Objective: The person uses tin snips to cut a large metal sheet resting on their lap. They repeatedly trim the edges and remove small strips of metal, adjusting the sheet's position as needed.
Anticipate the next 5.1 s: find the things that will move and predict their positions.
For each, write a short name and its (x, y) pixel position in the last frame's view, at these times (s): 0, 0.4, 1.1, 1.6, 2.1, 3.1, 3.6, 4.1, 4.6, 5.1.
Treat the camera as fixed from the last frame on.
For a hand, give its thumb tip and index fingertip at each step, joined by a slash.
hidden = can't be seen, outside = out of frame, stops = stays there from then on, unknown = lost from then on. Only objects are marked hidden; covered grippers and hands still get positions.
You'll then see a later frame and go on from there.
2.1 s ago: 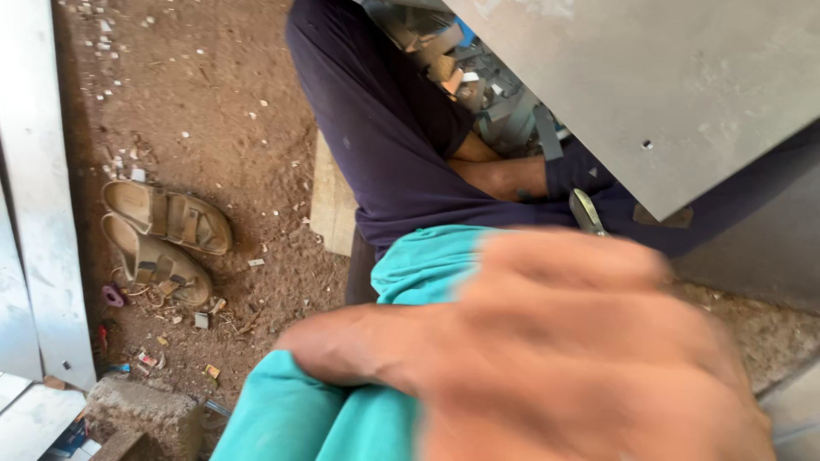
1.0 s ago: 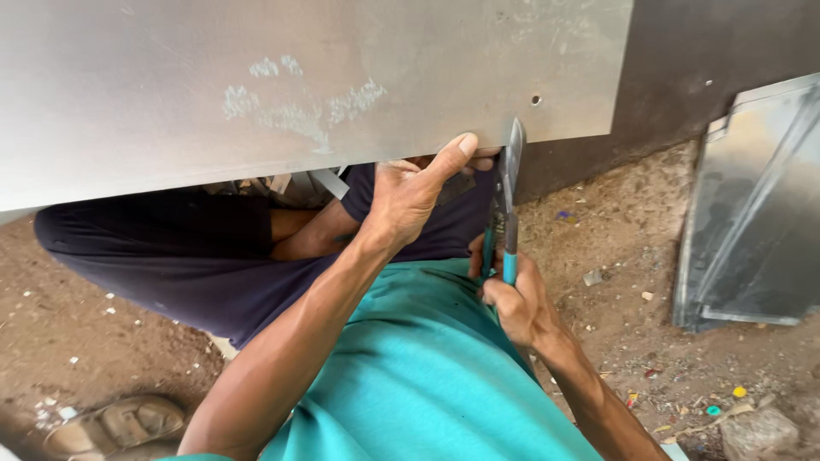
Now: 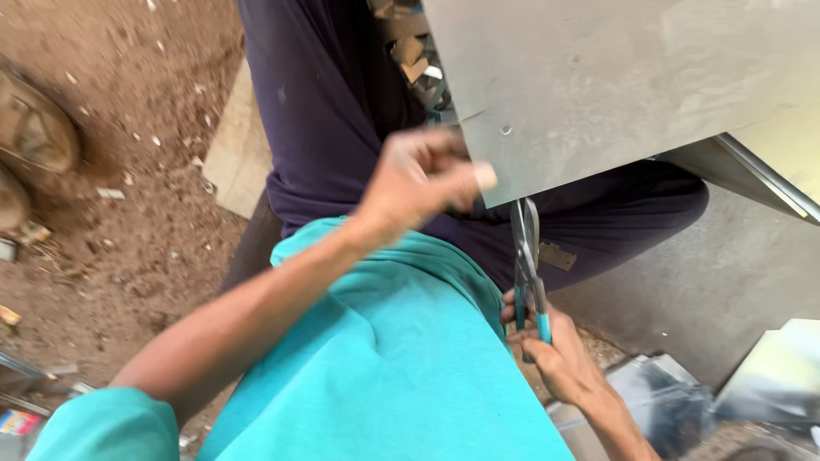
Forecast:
teal-handled tin snips: (529, 269) (389, 165) (438, 47) (516, 66) (428, 205) (456, 110) outside outside outside (592, 170)
large metal sheet with white scuffs: (615, 77) (568, 59) (593, 60) (586, 61) (570, 11) outside (651, 66) (692, 124) (660, 109) (486, 14)
grey metal strip: hidden hidden (502, 193) (463, 188) (494, 222) (492, 183) stops
left hand: (485, 166)/(480, 154) (470, 164)/(468, 169) (488, 180)/(486, 187) (471, 181)/(471, 175) (506, 143)/(472, 160) (362, 29)/(365, 52) (671, 233)/(662, 226) (711, 268)/(702, 255) (687, 256)/(678, 248) (470, 98)/(456, 79)
right hand: (525, 339)/(508, 303) (525, 308)/(506, 271) (525, 284)/(523, 283) (547, 289)/(540, 287) (547, 320)/(532, 287) (585, 205)/(578, 197) (537, 338)/(545, 290) (581, 340)/(585, 312) (581, 323)/(570, 313) (556, 291)/(544, 269)

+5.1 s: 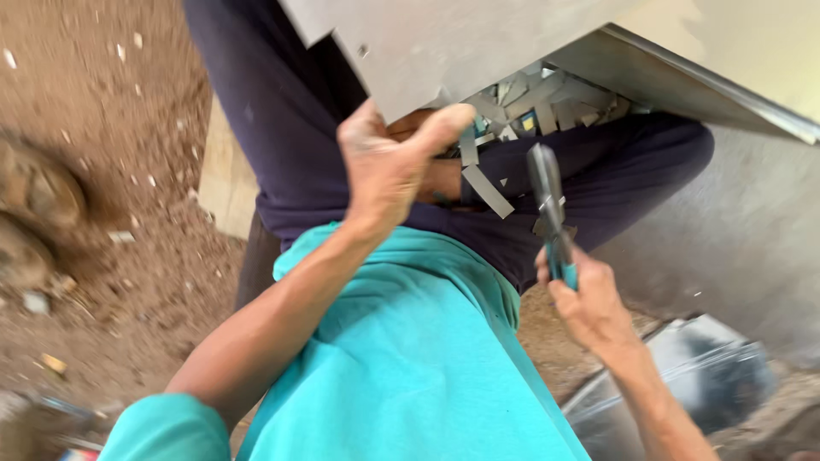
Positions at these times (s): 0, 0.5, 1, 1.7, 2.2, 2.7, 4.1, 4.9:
teal-handled tin snips: (552, 220) (562, 149) (573, 135) (553, 153) (575, 150) (498, 177) (480, 276) (480, 276)
large metal sheet with white scuffs: (448, 38) (454, 13) (429, 18) (425, 24) (445, 23) (437, 40) outside outside
left hand: (445, 119)/(429, 101) (407, 87)/(411, 79) (406, 78)/(419, 74) (396, 76)/(403, 67) (409, 82)/(415, 76) (425, 81)/(425, 81) (377, 87)/(384, 96) outside
right hand: (554, 285)/(540, 265) (567, 215)/(541, 188) (553, 197)/(545, 190) (535, 204)/(523, 194) (582, 201)/(580, 200) (465, 244)/(458, 232) (517, 318)/(533, 270) outside

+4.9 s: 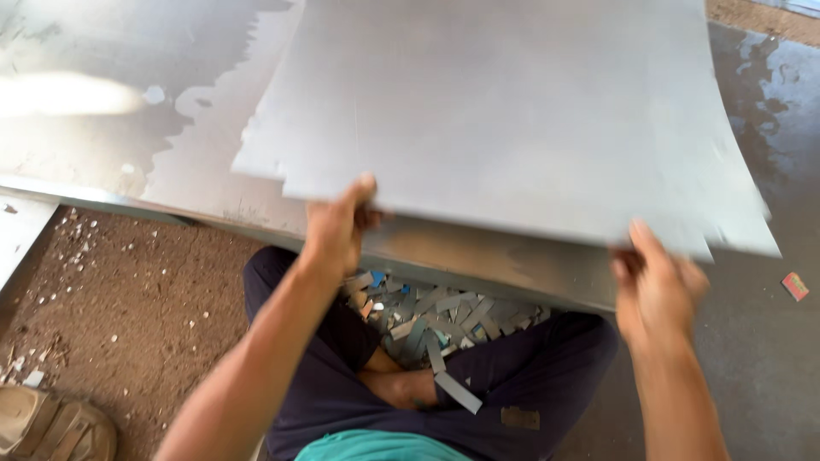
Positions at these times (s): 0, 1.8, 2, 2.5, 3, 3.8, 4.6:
large metal sheet with dark stain and ring mark: (167, 115) (167, 115) (412, 103) (501, 216) (543, 267) (572, 285) (572, 285)
small dark metal template: (520, 417) hidden hidden hidden (634, 425) hidden (589, 370)
left hand: (368, 180)/(364, 180) (441, 151)/(429, 111) (445, 159)/(433, 120) (474, 232)/(466, 182) (536, 335)/(614, 333) (583, 345)/(640, 338) (580, 359)/(638, 345)

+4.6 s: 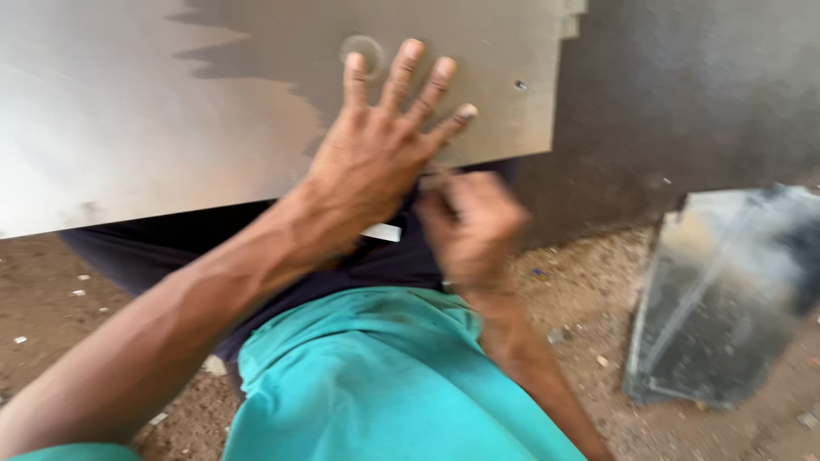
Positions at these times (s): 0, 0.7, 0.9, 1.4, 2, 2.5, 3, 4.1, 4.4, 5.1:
teal-handled tin snips: (451, 286) (451, 286) (462, 289) (308, 294) (217, 304) (281, 272) (305, 234) (275, 203) (395, 207) (433, 222)
large metal sheet with dark stain and ring mark: (282, 96) (263, 152) (251, 179) (16, 297) (4, 305) (19, 202) (86, 163) (64, 160) (67, 124) (116, 94)
shiny metal strip: hidden hidden hidden hidden hidden hidden hidden (376, 157) (409, 109) (443, 120)
left hand: (407, 170)/(467, 111) (406, 143)/(403, 131) (329, 191)/(337, 172) (185, 320)/(188, 278) (162, 319)/(166, 281) (235, 197)/(253, 189) (277, 173)/(287, 168) (289, 203)/(292, 208) (361, 156)/(340, 132) (403, 183)/(395, 147)
right hand: (463, 167)/(467, 160) (472, 291)/(479, 248) (487, 294)/(489, 263) (422, 295)/(411, 283) (346, 296)/(357, 286) (345, 339)/(330, 297) (346, 308)/(337, 280) (333, 256)/(338, 253) (433, 256)/(437, 256) (443, 283)/(439, 276)

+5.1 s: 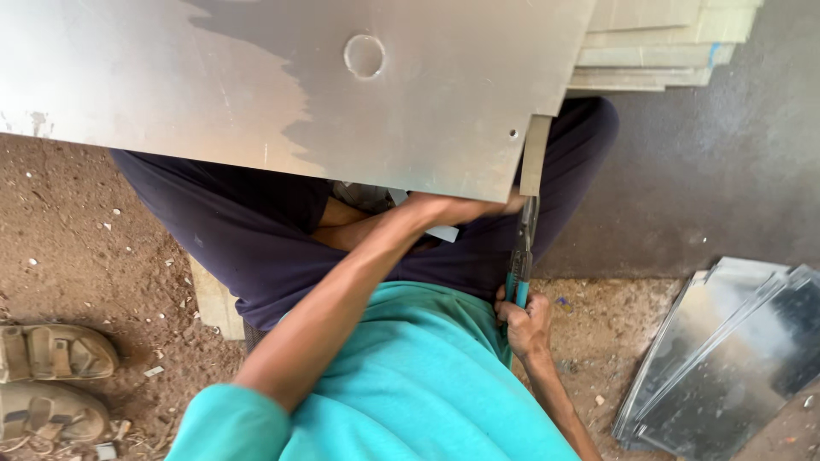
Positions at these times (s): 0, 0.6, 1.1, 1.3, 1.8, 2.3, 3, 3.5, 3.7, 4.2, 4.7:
teal-handled tin snips: (523, 250) (538, 218) (553, 210) (537, 219) (442, 244) (383, 227) (398, 224) (473, 243) (477, 226) (484, 225) (450, 203)
large metal sheet with dark stain and ring mark: (295, 83) (378, 73) (396, 88) (389, 87) (283, 139) (243, 156) (290, 147) (269, 130) (316, 122) (287, 114) (306, 116)
shiny metal strip: (534, 155) hidden hidden hidden (461, 166) stops
short metal strip: hidden hidden hidden hidden hidden (269, 229) (278, 226) (401, 188) (450, 180) hidden hidden
left hand: (499, 208)/(495, 173) (555, 146)/(554, 145) (572, 151)/(567, 147) (558, 150)/(552, 154) (292, 224)/(287, 202) (269, 236)/(259, 204) (289, 241)/(292, 216) (395, 171)/(402, 160) (455, 152)/(461, 145) (253, 127)/(273, 140) (341, 134)/(354, 125)
right hand: (503, 309)/(498, 302) (493, 271)/(483, 240) (505, 263)/(495, 248) (494, 278)/(485, 264) (480, 295)/(457, 271) (414, 266)/(408, 245) (440, 257)/(443, 255) (461, 306)/(446, 279) (457, 289)/(449, 270) (468, 287)/(460, 275) (471, 266)/(460, 247)

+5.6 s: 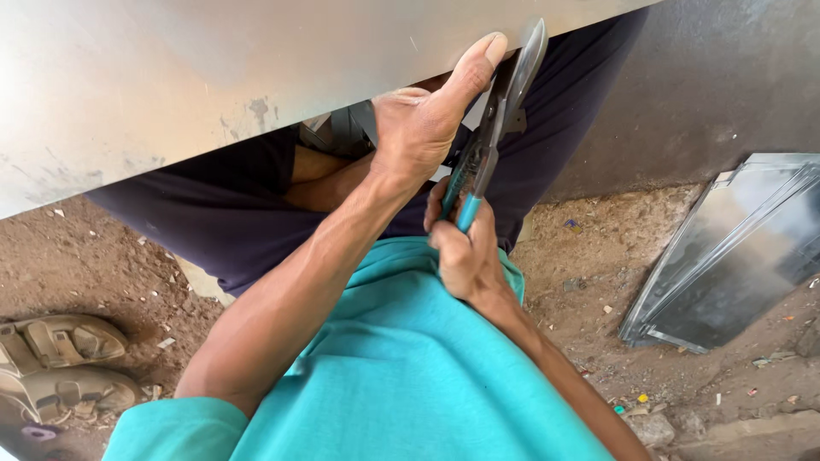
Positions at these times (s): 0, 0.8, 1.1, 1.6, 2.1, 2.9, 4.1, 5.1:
teal-handled tin snips: (487, 141) (547, 168) (511, 169) (403, 133) (427, 91) (456, 126) (470, 219) (470, 219)
large metal sheet with dark stain and ring mark: (256, 64) (339, 20) (221, 48) (159, 110) (159, 105) (173, 122) (209, 89) (402, 20)
small dark metal template: (524, 123) (524, 123) (524, 123) (524, 123) (524, 123) (524, 123) hidden (588, 30)
left hand: (492, 56)/(491, 42) (181, 127)/(208, 81) (63, 134)/(84, 141) (147, 151)/(183, 131) (149, 128)/(178, 109) (361, 79)/(381, 65) (0, 204)/outside (450, 106)/(450, 117)
right hand: (444, 234)/(438, 211) (519, 242)/(514, 234) (495, 237)/(482, 231) (418, 225)/(395, 209) (459, 158)/(454, 157) (431, 201)/(432, 200) (386, 110)/(390, 63) (611, 56)/(605, 49)

